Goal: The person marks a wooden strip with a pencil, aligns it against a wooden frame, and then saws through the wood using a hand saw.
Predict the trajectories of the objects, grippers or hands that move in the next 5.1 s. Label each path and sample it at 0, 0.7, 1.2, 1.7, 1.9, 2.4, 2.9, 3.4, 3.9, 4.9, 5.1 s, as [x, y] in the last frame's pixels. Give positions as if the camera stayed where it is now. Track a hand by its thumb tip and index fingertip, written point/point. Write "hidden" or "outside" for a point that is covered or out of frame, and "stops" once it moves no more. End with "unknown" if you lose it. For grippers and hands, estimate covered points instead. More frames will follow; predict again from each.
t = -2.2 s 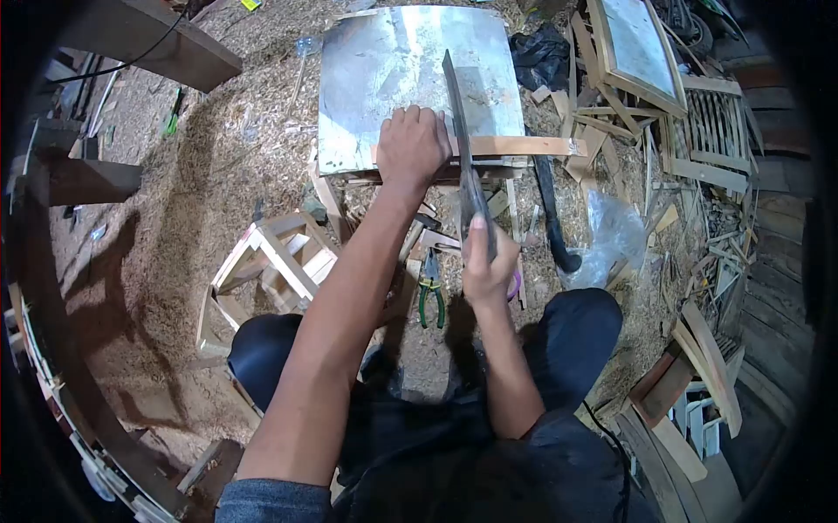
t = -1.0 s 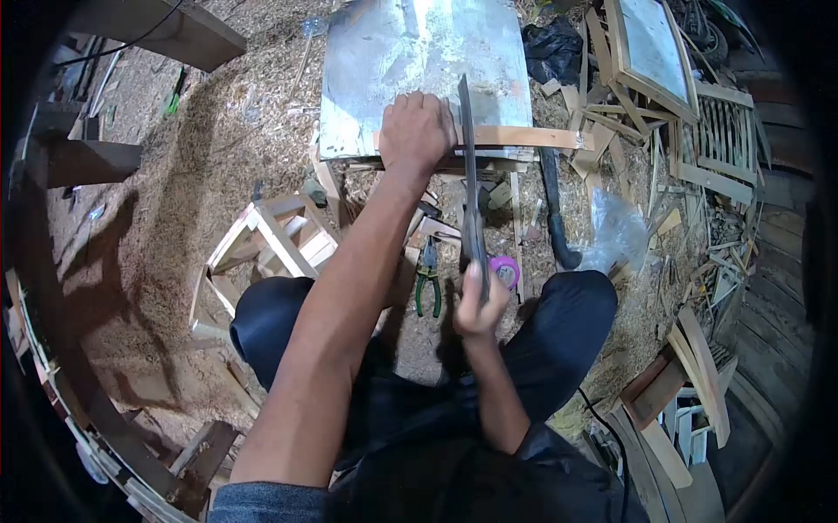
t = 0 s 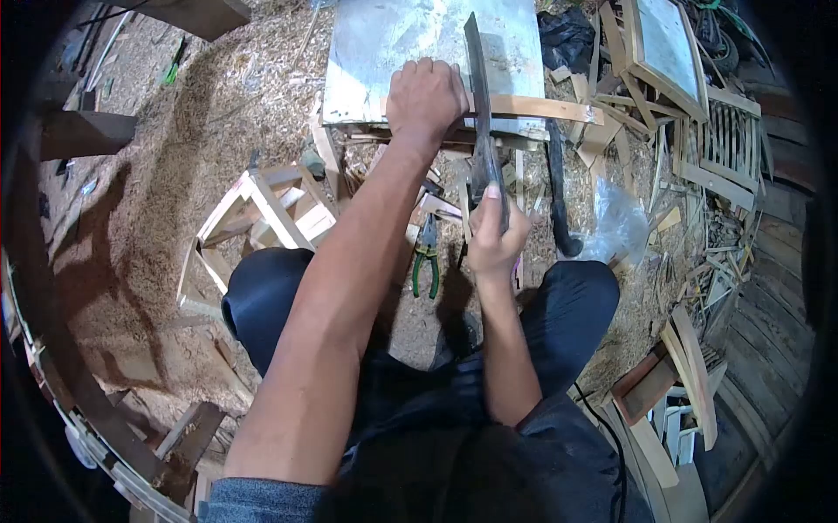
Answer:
hand saw with dark handle: [483, 124] [483, 115] [485, 134] [487, 175] [483, 109] [483, 145] [487, 174] [483, 128] [483, 134] [484, 119] [484, 166]
right hand: [491, 193]/[479, 220] [488, 176]/[475, 199] [488, 203]/[476, 227] [494, 249]/[479, 269] [491, 168]/[476, 195] [486, 217]/[473, 238] [490, 239]/[474, 256] [490, 193]/[476, 219] [488, 204]/[474, 224] [494, 186]/[480, 208] [489, 244]/[473, 262]

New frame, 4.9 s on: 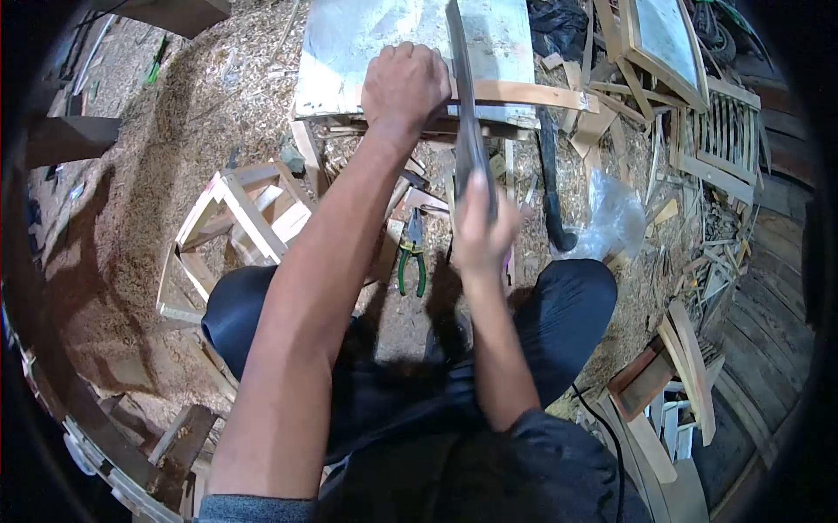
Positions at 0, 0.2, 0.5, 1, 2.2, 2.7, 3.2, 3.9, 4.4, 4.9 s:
hand saw with dark handle: [466, 105] [468, 157] [467, 105] [471, 159] [593, 68] [712, 108] [623, 111] [580, 40] [586, 48] [619, 100]
light wooden strip: [481, 90] [481, 94] [482, 94] [483, 96] [490, 108] [597, 110] [557, 140] [557, 99] [564, 109] [564, 104]
left hand: [437, 60]/[423, 66] [437, 64]/[425, 70] [436, 62]/[425, 67] [435, 59]/[422, 66] [434, 58]/[412, 74] [534, 43]/[496, 58] [537, 38]/[510, 47] [532, 59]/[513, 67] [547, 70]/[526, 72] [540, 66]/[522, 69]
right hand: [479, 178]/[463, 203] [474, 241]/[458, 262] [475, 180]/[460, 205] [478, 246]/[463, 261] [526, 144]/[548, 156] [610, 173]/[633, 183] [555, 186]/[581, 185] [584, 114]/[583, 105] [579, 120]/[592, 108] [574, 151]/[585, 167]

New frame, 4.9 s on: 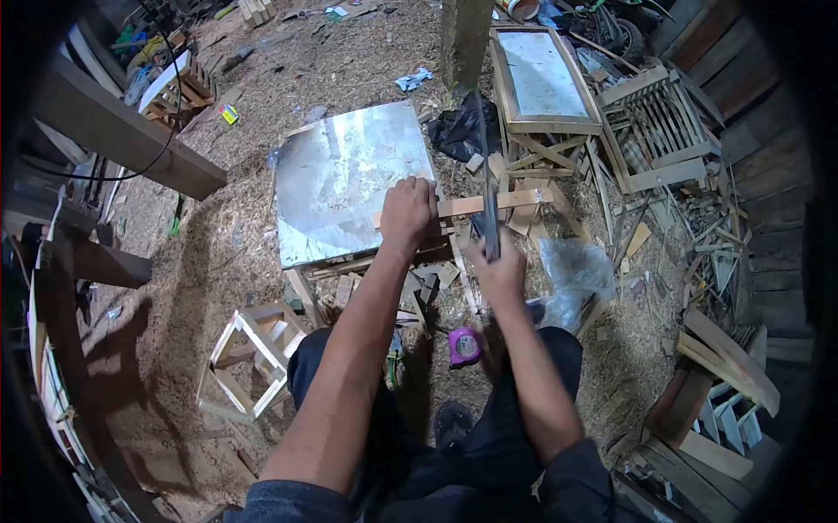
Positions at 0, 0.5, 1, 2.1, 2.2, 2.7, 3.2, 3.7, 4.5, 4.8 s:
hand saw with dark handle: [488, 183] [449, 235] [454, 247] [449, 224] [445, 205] [457, 258] [476, 155] [441, 164] [289, 256] [292, 334]
light wooden strip: [462, 205] [462, 204] [462, 205] [462, 206] [462, 203] [463, 209] [460, 200] [442, 220] [329, 357] [324, 357]
left hand: [432, 185]/[423, 192] [429, 185]/[422, 191] [428, 184]/[420, 188] [431, 186]/[422, 193] [429, 185]/[421, 192] [429, 183]/[419, 189] [429, 180]/[421, 188] [414, 194]/[402, 201] [265, 333]/[248, 329] [283, 360]/[270, 343]
right hand: [464, 242]/[483, 249] [449, 291]/[453, 302] [458, 297]/[455, 302] [456, 281]/[456, 296] [450, 260]/[453, 275] [462, 301]/[460, 314] [467, 219]/[475, 230] [459, 228]/[476, 213] [372, 394]/[410, 377] [345, 384]/[387, 359]

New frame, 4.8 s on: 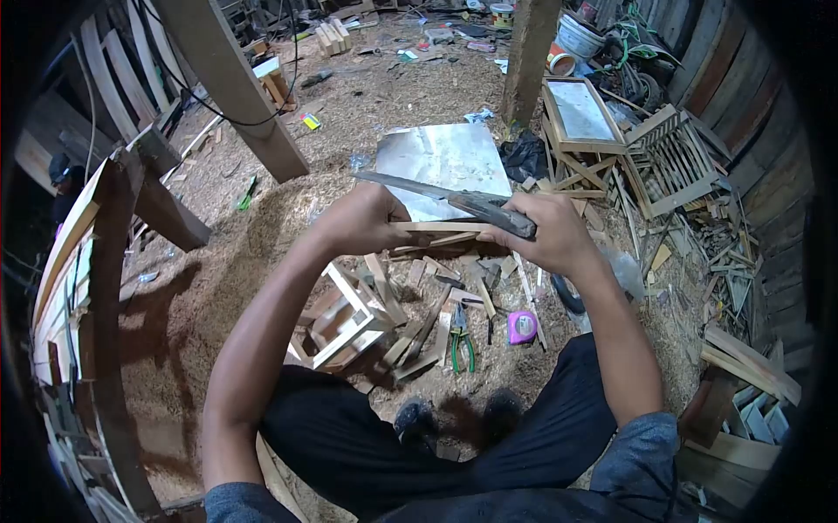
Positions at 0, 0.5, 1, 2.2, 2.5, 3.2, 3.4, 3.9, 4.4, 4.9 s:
hand saw with dark handle: [452, 197] [470, 163] [488, 87] [468, 150] [465, 153] [462, 167] [536, 85] [546, 162] [534, 199] [533, 198]
light wooden strip: [465, 229] [470, 210] [511, 201] [471, 209] [471, 211] [481, 212] [502, 206] [532, 187] [535, 193] [534, 194]
left hand: [418, 241]/[403, 234] [426, 230]/[414, 202] [439, 221]/[424, 178] [425, 231]/[404, 204] [417, 219]/[403, 192] [426, 214]/[416, 182] [463, 217]/[456, 197] [510, 198]/[501, 187] [507, 183]/[497, 184] [509, 179]/[500, 185]
right hand: [488, 237]/[517, 224] [496, 228]/[521, 204] [545, 231]/[592, 214] [509, 227]/[536, 196] [511, 219]/[540, 193] [527, 205]/[545, 195] [579, 144]/[590, 154] [557, 193]/[567, 200] [542, 233]/[543, 247] [546, 240]/[539, 252]

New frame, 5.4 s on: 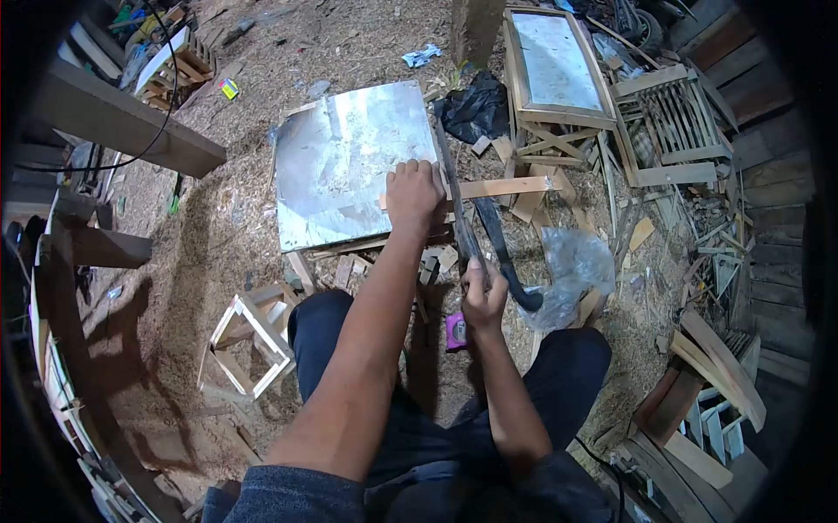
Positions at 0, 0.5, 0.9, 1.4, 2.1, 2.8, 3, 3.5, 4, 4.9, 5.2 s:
hand saw with dark handle: [457, 207] [462, 232] [463, 237] [454, 195] [453, 192] [458, 209] [458, 212] [462, 211] [459, 199] [465, 230] [468, 240]
right hand: [473, 263]/[465, 275] [477, 292]/[469, 310] [476, 295]/[467, 309] [470, 250]/[463, 267] [470, 234]/[463, 255] [478, 258]/[468, 275] [475, 264]/[468, 277] [482, 267]/[473, 290] [472, 259]/[464, 274] [482, 287]/[473, 302] [479, 291]/[471, 309]

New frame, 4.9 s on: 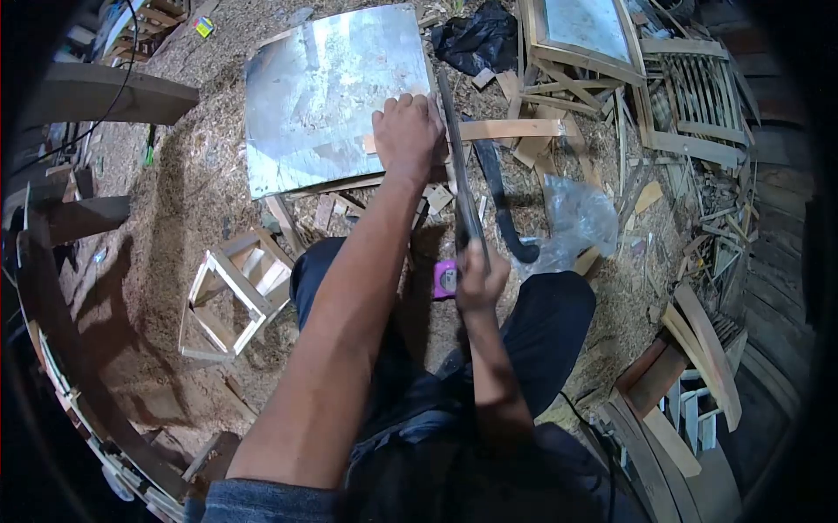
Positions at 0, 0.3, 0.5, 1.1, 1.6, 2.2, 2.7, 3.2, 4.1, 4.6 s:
hand saw with dark handle: [460, 177] [461, 189] [457, 158] [454, 143] [462, 197] [456, 146] [457, 153] [453, 152] [461, 184] [452, 132]
left hand: [431, 99]/[422, 110] [432, 99]/[421, 113] [432, 100]/[421, 115] [434, 102]/[423, 113] [432, 103]/[423, 115] [429, 99]/[422, 108] [428, 144]/[426, 120] [435, 145]/[430, 124] stops
right hand: [475, 245]/[463, 259] [471, 250]/[461, 269] [466, 226]/[456, 246] [468, 210]/[458, 234] [471, 266]/[460, 279] [473, 210]/[462, 225] [475, 213]/[464, 234] [466, 215]/[454, 228] [478, 262]/[468, 276] [472, 190]/[462, 214]

